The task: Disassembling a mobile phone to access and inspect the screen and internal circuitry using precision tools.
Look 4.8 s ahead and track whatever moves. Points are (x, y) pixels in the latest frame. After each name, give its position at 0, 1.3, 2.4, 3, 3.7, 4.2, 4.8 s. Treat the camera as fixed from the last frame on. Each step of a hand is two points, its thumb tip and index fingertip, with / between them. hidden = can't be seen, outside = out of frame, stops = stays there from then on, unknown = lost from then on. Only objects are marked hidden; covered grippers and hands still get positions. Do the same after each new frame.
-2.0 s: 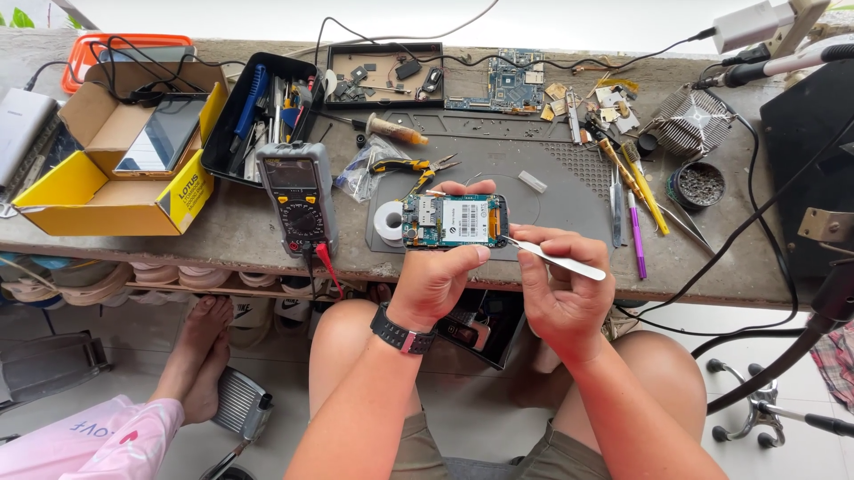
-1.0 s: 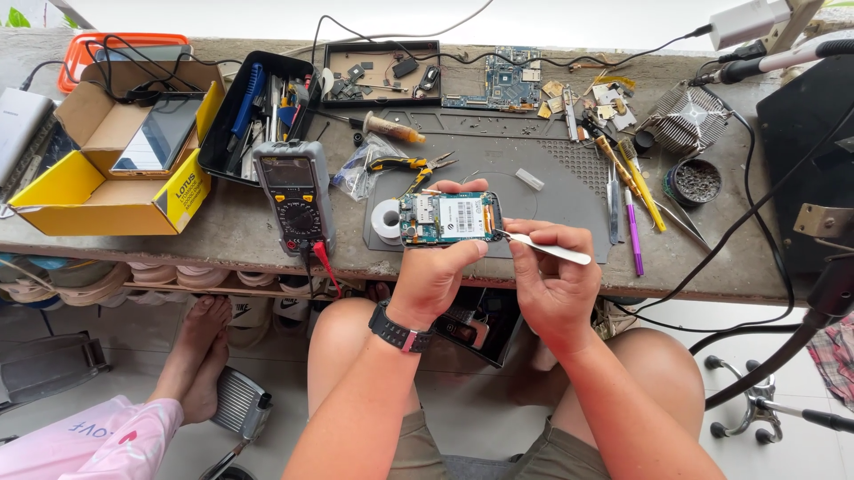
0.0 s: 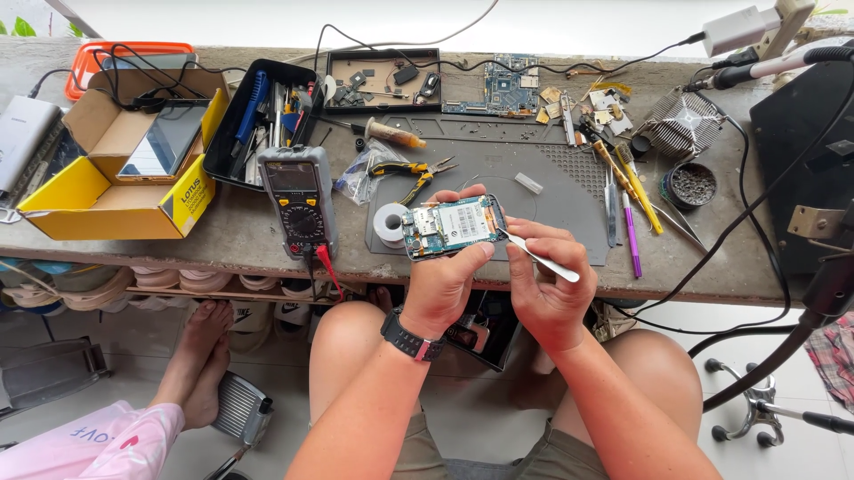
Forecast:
left hand: (496, 245)/(457, 199) (490, 243)/(457, 200) (492, 251)/(465, 201) (489, 252)/(464, 202) (492, 252)/(464, 202) (490, 254)/(465, 204) (460, 241)/(484, 204)

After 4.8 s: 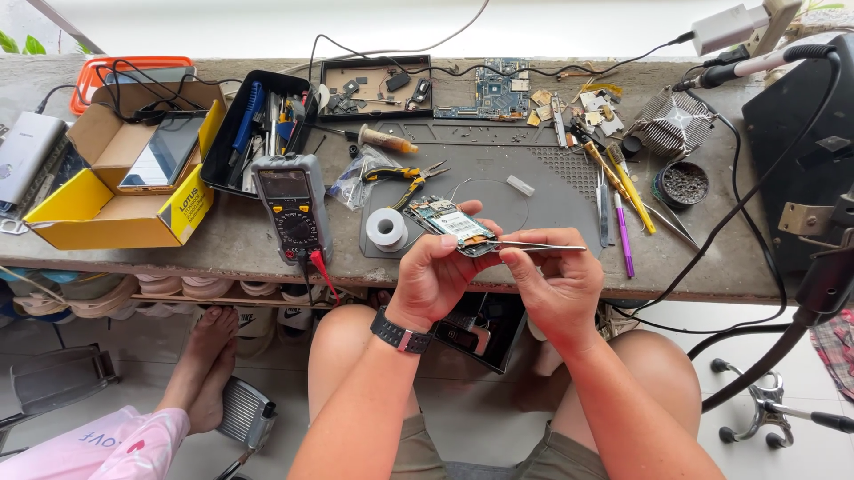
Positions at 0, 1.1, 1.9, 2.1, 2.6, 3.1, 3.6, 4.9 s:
phone circuit board with LCD screen: (451, 224) (468, 231) (480, 238) (482, 238) (483, 240) (484, 240) (484, 240) (485, 233)
black phone front frame with clear glass: (451, 227) (467, 235) (479, 242) stops
silver metal tweezers: (536, 245) (552, 241) (548, 226) (545, 226) (543, 226) (544, 226) (544, 224) (553, 233)
left hand: (453, 244)/(477, 207) (458, 241)/(491, 226) (471, 245)/(510, 237) (472, 245)/(514, 238) (471, 246)/(515, 238) (471, 247)/(515, 237) (471, 247)/(515, 237) (471, 253)/(516, 223)
right hand: (508, 251)/(527, 240) (518, 244)/(539, 238) (523, 233)/(545, 214) (522, 231)/(541, 208) (521, 229)/(540, 203) (523, 229)/(541, 202) (522, 229)/(541, 202) (521, 247)/(547, 219)

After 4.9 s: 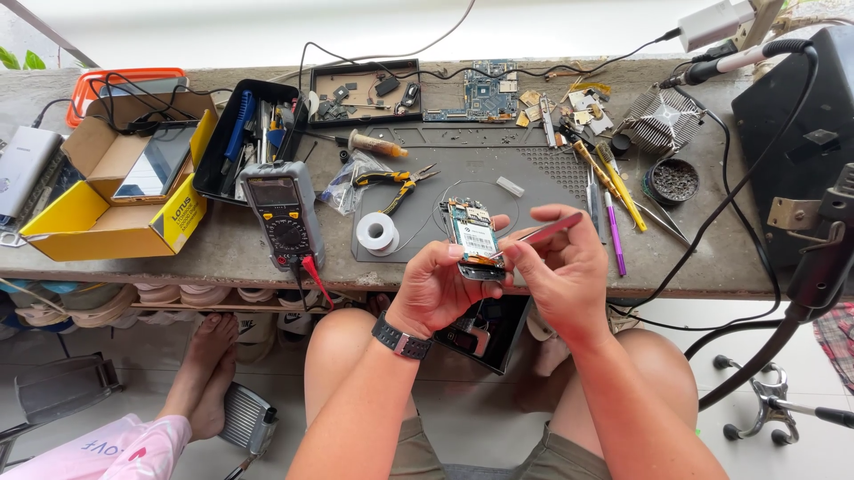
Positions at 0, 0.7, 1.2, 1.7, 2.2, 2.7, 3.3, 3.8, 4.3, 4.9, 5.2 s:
phone circuit board with LCD screen: (475, 235) (461, 224) (465, 222) (462, 224) (455, 228) (462, 230) (483, 234) (520, 217) (537, 201) (499, 212) (505, 207)
black phone front frame with clear glass: (474, 240) (457, 230) (456, 231) (456, 231) (451, 231) (458, 233) (475, 235) (468, 232) (444, 205) (420, 203) (417, 203)
silver metal tweezers: (542, 233) (494, 280) (509, 270) (504, 266) (553, 221) (521, 223) hidden hidden (514, 201) stops
left hand: (461, 255)/(507, 224) (457, 247)/(488, 217) (463, 248)/(490, 215) (457, 244)/(487, 217) (455, 251)/(477, 208) (474, 261)/(477, 210) (489, 275)/(482, 199) (485, 261)/(476, 198) (416, 217)/(460, 189) (389, 218)/(432, 186) (386, 220)/(426, 183)
right hand: (510, 248)/(535, 220) (474, 275)/(492, 265) (487, 263)/(504, 257) (484, 264)/(500, 257) (541, 220)/(545, 207) (521, 223)/(524, 221) (487, 259)/(488, 216) (541, 221)/(521, 202) (561, 197)/(535, 192) (522, 196)/(507, 190) (534, 194)/(517, 185)

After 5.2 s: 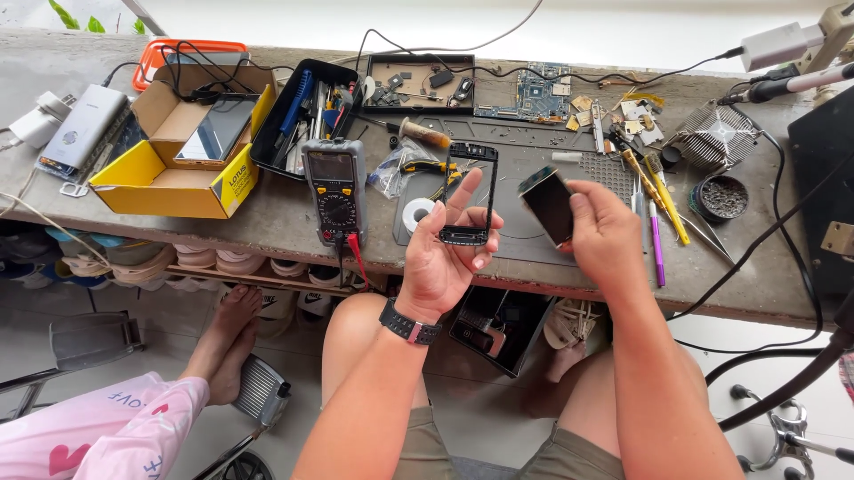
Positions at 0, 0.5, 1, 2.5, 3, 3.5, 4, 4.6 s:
phone circuit board with LCD screen: (550, 207) (536, 226) stops
black phone front frame with clear glass: (467, 193) (484, 199) (527, 227) (502, 262) (495, 268) (507, 264) (511, 280) (508, 273)
silver metal tweezers: (592, 191) (592, 191) (592, 191) (592, 191) (617, 199) (645, 199) (638, 195) (606, 218)
left hand: (437, 205)/(477, 175) (452, 207)/(491, 176) (505, 238)/(527, 209) (490, 229)/(512, 229) (494, 228)/(511, 227) (516, 263)/(517, 216) (514, 243)/(549, 244) (507, 236)/(544, 235)
right hand: (581, 197)/(564, 186) (555, 209)/(549, 206) (589, 217)/(576, 198) (569, 238)/(571, 221) (591, 220)/(591, 202) (608, 215)/(599, 198) (605, 209)/(612, 197) (568, 240)/(577, 230)

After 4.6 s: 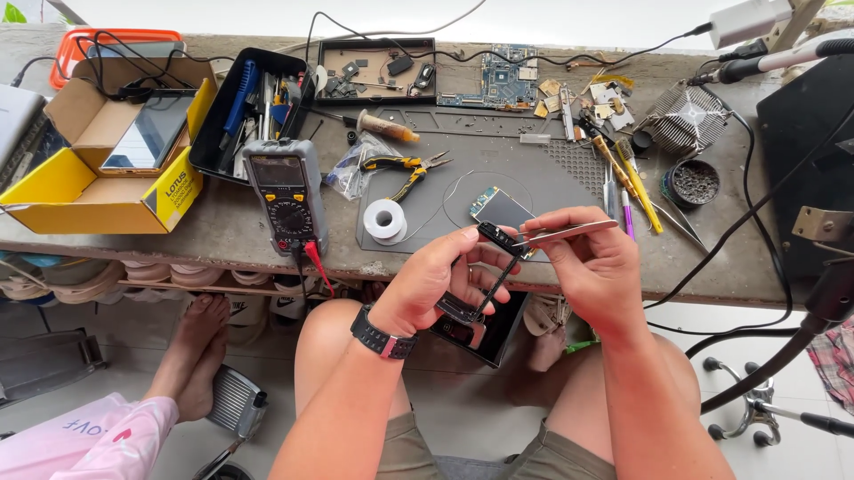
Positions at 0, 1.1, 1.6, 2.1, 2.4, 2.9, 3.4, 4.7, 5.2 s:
silver metal tweezers: (566, 233) (535, 241) (539, 235) (547, 231) (535, 241) (551, 227) stops
left hand: (474, 235)/(513, 232) (473, 237)/(504, 234) (472, 232)/(501, 235) (474, 236)/(503, 238) (472, 234)/(500, 233) (479, 240)/(505, 234) (485, 246)/(510, 233) (483, 252)/(508, 242) (485, 254)/(511, 244)
right hand: (537, 238)/(546, 227) (521, 237)/(515, 230) (511, 237)/(507, 232) (525, 233)/(527, 226) (516, 233)/(515, 230) (524, 231)/(529, 224) (526, 234)/(529, 225) (523, 239)/(521, 229) (527, 241)/(527, 230)

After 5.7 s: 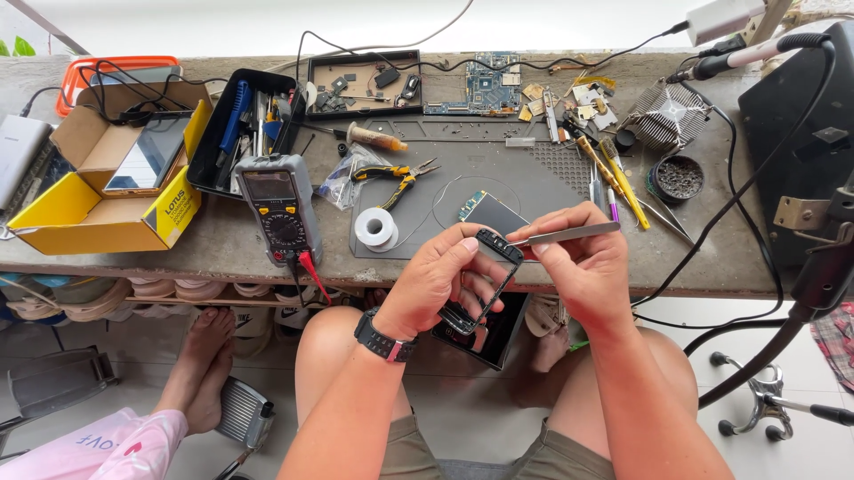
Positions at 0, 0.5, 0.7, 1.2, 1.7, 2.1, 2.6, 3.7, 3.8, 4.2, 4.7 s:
silver metal tweezers: (564, 235) (564, 237) (557, 243) (533, 253) (529, 258) (533, 248) (537, 249) (539, 243) stops
left hand: (471, 243)/(496, 235) (472, 244)/(492, 235) (468, 242)/(490, 232) (480, 239)/(480, 240) (470, 231)/(473, 236) (469, 236)/(472, 237) (471, 239)/(474, 243) (476, 247)/(477, 249) (477, 249)/(477, 249) (478, 250)/(479, 250) (481, 253)/(488, 250)
right hand: (533, 238)/(542, 234) (528, 243)/(540, 235) (523, 244)/(531, 240) (508, 245)/(505, 244) (501, 245)/(497, 248) (497, 242)/(500, 243) (497, 246)/(505, 243) (505, 248)/(512, 241) (506, 249)/(513, 242) stops

